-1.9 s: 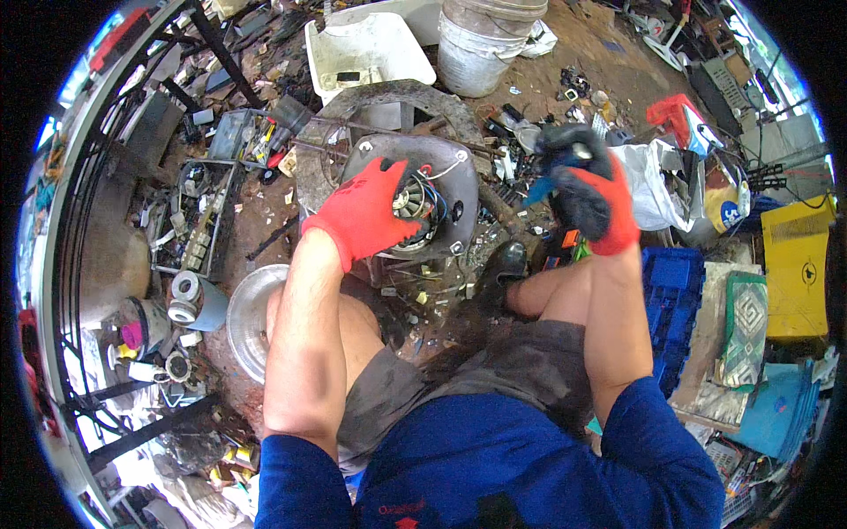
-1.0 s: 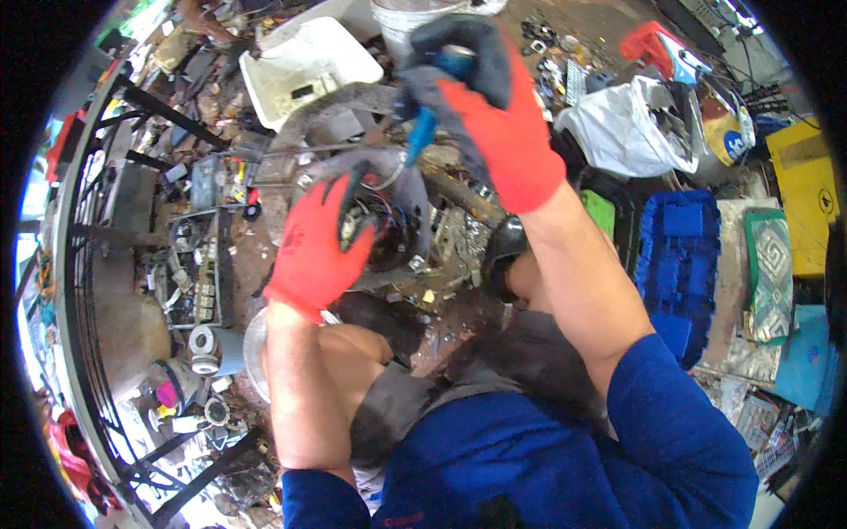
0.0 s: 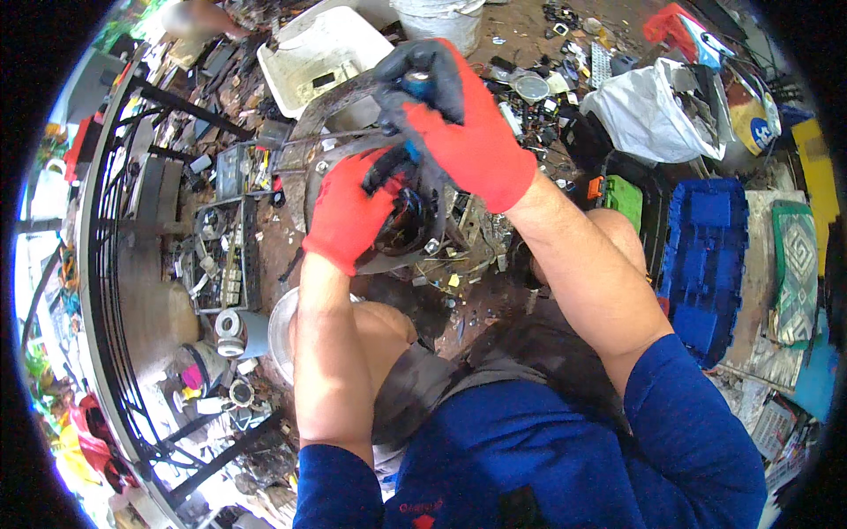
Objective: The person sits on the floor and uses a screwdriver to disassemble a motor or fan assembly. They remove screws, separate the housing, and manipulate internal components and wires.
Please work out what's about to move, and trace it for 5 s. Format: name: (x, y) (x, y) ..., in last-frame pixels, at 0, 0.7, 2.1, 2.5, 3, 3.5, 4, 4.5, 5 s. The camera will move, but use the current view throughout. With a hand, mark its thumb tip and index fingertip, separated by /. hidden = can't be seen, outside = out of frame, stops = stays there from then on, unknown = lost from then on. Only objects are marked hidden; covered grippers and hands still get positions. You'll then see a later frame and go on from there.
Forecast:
blue-handled screwdriver: (414, 112) (404, 114) (357, 116) (381, 114) (396, 97) (420, 99) (416, 106) (430, 93) (501, 28)
left hand: (396, 181)/(391, 152) (392, 175)/(386, 149) (392, 174)/(372, 130) (364, 247)/(352, 176) (367, 247)/(353, 177) (368, 245)/(357, 178) (368, 245)/(355, 177) (377, 246)/(361, 176) (385, 239)/(344, 179)
right hand: (395, 103)/(392, 76) (387, 105)/(381, 76) (381, 162)/(378, 133) (392, 156)/(382, 105) (394, 130)/(395, 85) (412, 106)/(411, 46) (397, 113)/(380, 50) (424, 98)/(412, 40) (580, 26)/(585, 11)

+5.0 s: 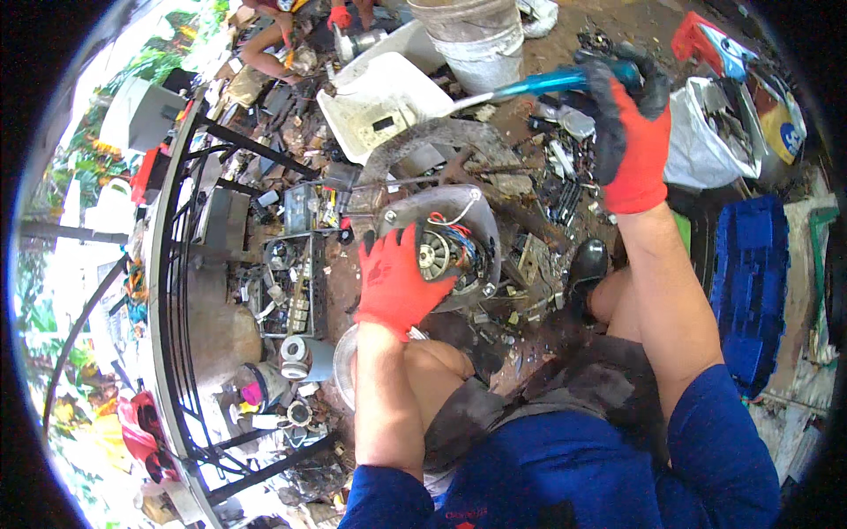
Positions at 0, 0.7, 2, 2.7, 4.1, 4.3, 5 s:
metal blender base with motor: (445, 247) (416, 238) (437, 234) (414, 240) (385, 240) stops
blue-handled screwdriver: (536, 85) (465, 132) (505, 133) (510, 127) (479, 175) (479, 178) (498, 174)
left hand: (449, 279)/(411, 225) (431, 262)/(395, 230) (454, 254)/(412, 214) (421, 267)/(384, 231) (383, 249)/(388, 216) (359, 252)/(383, 221) (415, 261)/(390, 217)
right hand: (604, 74)/(607, 56) (527, 141)/(486, 121) (501, 166)/(492, 165) (503, 165)/(494, 155) (465, 238)/(435, 185) (469, 252)/(436, 187) (477, 229)/(445, 179)

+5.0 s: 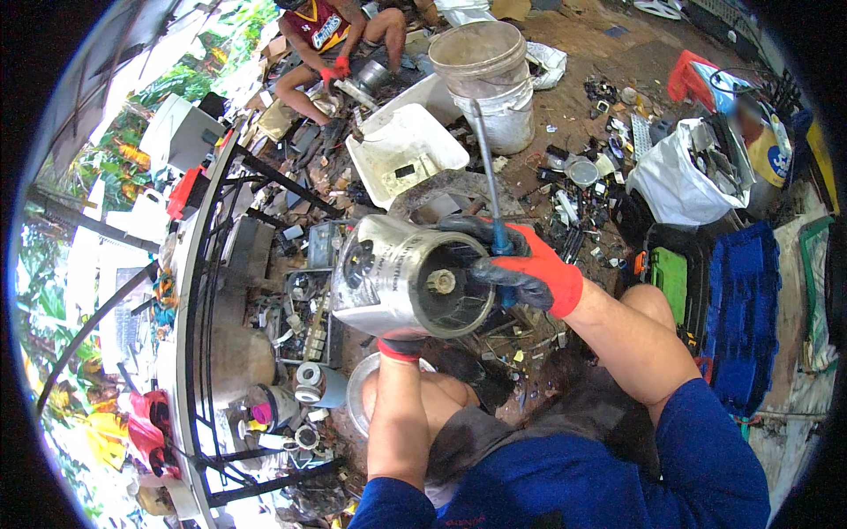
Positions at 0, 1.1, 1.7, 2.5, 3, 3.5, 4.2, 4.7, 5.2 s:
metal blender base with motor: (410, 278) (443, 282) (456, 293) (471, 286) (461, 281) (461, 286) (465, 283) (470, 280) (457, 277)
blue-handled screwdriver: (499, 225) (525, 203) (490, 223) (515, 229) (487, 221) (496, 222) (499, 221) (500, 217) (505, 226)
left hand: (431, 295)/(412, 258) (454, 302)/(420, 268) (394, 287)/(374, 264) (423, 272)/(414, 257) (413, 277)/(405, 261) (415, 281)/(405, 262) (417, 280)/(409, 260) stops
right hand: (481, 267)/(459, 227) (510, 223)/(503, 215) (494, 256)/(493, 233) (507, 227)/(501, 212) (520, 245)/(509, 224) (519, 236)/(513, 215) (517, 230)/(514, 215) (515, 213)/(515, 197) (470, 320)/(457, 270)

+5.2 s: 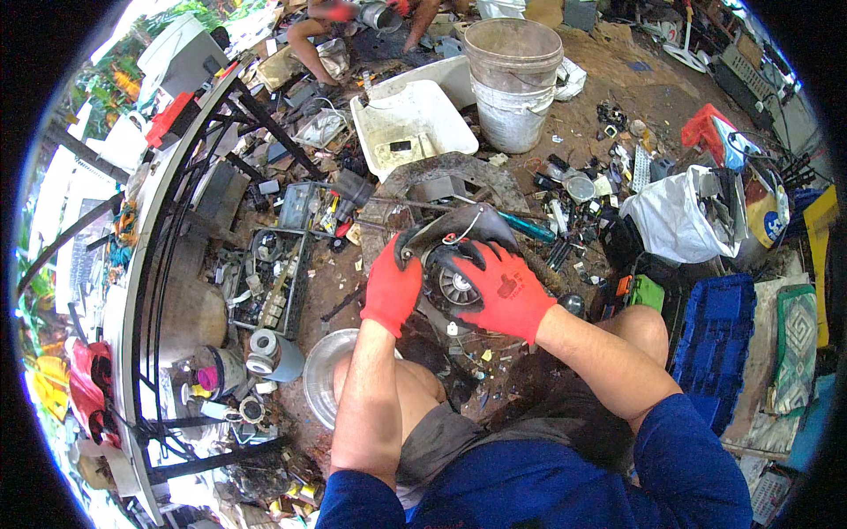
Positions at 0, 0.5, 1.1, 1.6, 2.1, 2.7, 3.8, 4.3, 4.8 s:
metal blender base with motor: (457, 264) (459, 260) (463, 262) (446, 265) (460, 275) (465, 278) (423, 271) (433, 270) (436, 280)
wooden-handled hammer: hidden hidden hidden hidden hidden hidden (497, 250) (537, 215) (500, 320)
left hand: (416, 258)/(412, 234) (418, 258)/(412, 230) (426, 263)/(417, 228) (391, 258)/(386, 232) (410, 265)/(406, 233) (417, 265)/(419, 233) (394, 241)/(394, 224) (391, 243)/(385, 234) (391, 247)/(390, 246)
right hand: (464, 312)/(460, 257) (463, 307)/(461, 250) (462, 312)/(460, 248) (502, 260)/(495, 229) (490, 292)/(484, 244) (499, 297)/(487, 256) (506, 267)/(514, 238) (536, 280)/(528, 246) (520, 365)/(535, 334)

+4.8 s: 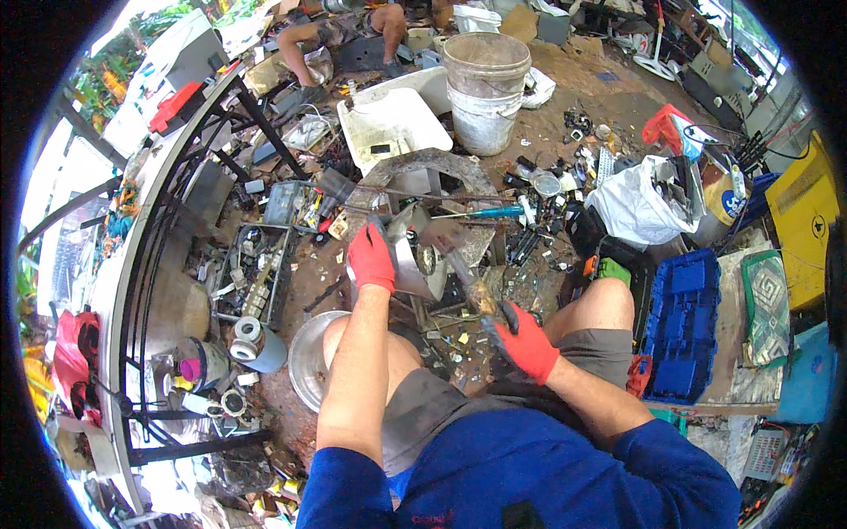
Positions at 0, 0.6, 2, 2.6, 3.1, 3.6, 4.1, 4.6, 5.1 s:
metal blender base with motor: (414, 254) (412, 241) (414, 235) (406, 235) (411, 238) (397, 239) stops
wooden-handled hammer: (474, 284) (527, 233) (608, 226) (532, 255) (624, 206) (624, 207) (572, 223) (494, 254) (472, 284)
left hand: (375, 223)/(372, 225) (382, 211)/(379, 215) (381, 210)/(377, 209) (372, 209)/(368, 208) (380, 213)/(373, 207) (368, 216)/(357, 209) stops
right hand: (495, 325)/(507, 300) (546, 279)/(546, 270) (554, 277)/(536, 260) (528, 282)/(516, 266) (595, 235)/(552, 225) (623, 223)/(582, 211) (586, 257)/(563, 255) (518, 292)/(523, 283) (487, 297)/(496, 297)

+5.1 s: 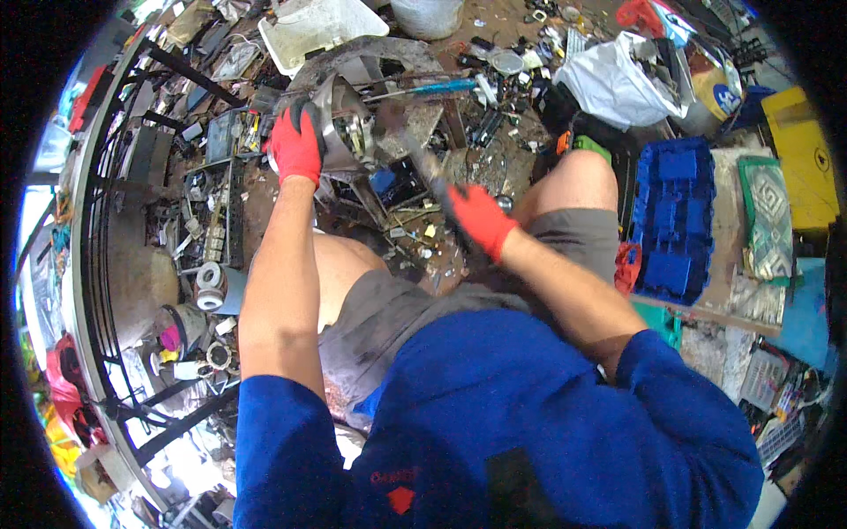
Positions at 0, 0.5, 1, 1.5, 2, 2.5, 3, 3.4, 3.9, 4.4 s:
metal blender base with motor: (339, 128) (342, 130) (342, 131) (333, 142) (330, 146) (335, 140) (331, 141) (348, 139) (342, 140) (335, 141)
wooden-handled hammer: (423, 165) (420, 174) (536, 119) (639, 81) (576, 96) (484, 80) (427, 130) (460, 142) (656, 64) (663, 70)
left hand: (300, 112)/(287, 107) (304, 107)/(294, 104) (305, 109)/(291, 105) (296, 121)/(280, 114) (302, 121)/(294, 109) (298, 120)/(290, 111) (293, 129)/(283, 118) (302, 122)/(290, 111) unknown
right hand: (442, 178)/(456, 178) (434, 185)/(453, 182) (466, 148)/(473, 137) (538, 107)/(519, 81) (564, 104)/(512, 70) (492, 120)/(492, 99) (460, 158)/(467, 151) (460, 187)/(466, 169) (531, 125)/(537, 91) (590, 76)/(560, 30)

